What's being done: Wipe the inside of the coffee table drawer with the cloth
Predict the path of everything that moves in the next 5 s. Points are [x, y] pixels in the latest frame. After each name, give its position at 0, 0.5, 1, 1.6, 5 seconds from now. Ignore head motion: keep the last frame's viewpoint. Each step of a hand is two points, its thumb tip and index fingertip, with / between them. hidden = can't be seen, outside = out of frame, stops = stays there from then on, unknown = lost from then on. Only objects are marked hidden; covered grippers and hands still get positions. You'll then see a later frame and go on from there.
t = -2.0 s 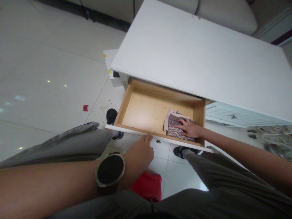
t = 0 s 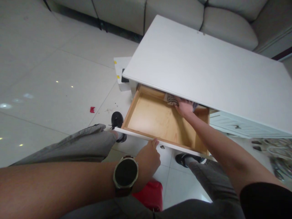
patterned gray-brown cloth: [178, 101] [167, 99] [201, 131] [180, 128] [185, 142]
right hand: [175, 105]/[176, 95] [162, 107]/[157, 104] [198, 138]/[195, 136] [185, 136]/[178, 128] [186, 145]/[181, 145]

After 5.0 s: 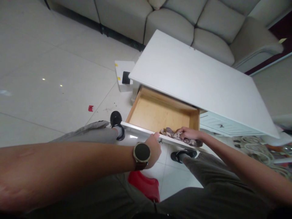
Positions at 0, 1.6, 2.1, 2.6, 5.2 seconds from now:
patterned gray-brown cloth: [180, 136] [152, 111] [151, 110] [195, 124] hidden
wooden drawer with white front: [163, 119] [172, 115] [172, 114] [168, 110] [165, 107]
left hand: [156, 149]/[155, 151] [126, 101]/[132, 97] [123, 99]/[129, 96] [136, 102]/[134, 102] [137, 102]/[137, 103]
right hand: [182, 138]/[177, 139] [146, 113]/[141, 104] [149, 114]/[140, 108] [194, 130]/[192, 119] unknown

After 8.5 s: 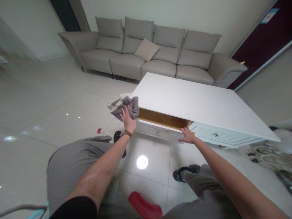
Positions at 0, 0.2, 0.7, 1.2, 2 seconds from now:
patterned gray-brown cloth: [126, 107] [144, 120] [161, 127] [136, 112] [137, 117]
left hand: [134, 117]/[128, 106] [148, 128]/[150, 117] [165, 133]/[170, 125] [135, 111]/[134, 110] [139, 108]/[141, 111]
right hand: [179, 140]/[179, 130] [179, 139]/[179, 131] [179, 138]/[179, 132] [178, 133]/[179, 131] [179, 124]/[182, 114]

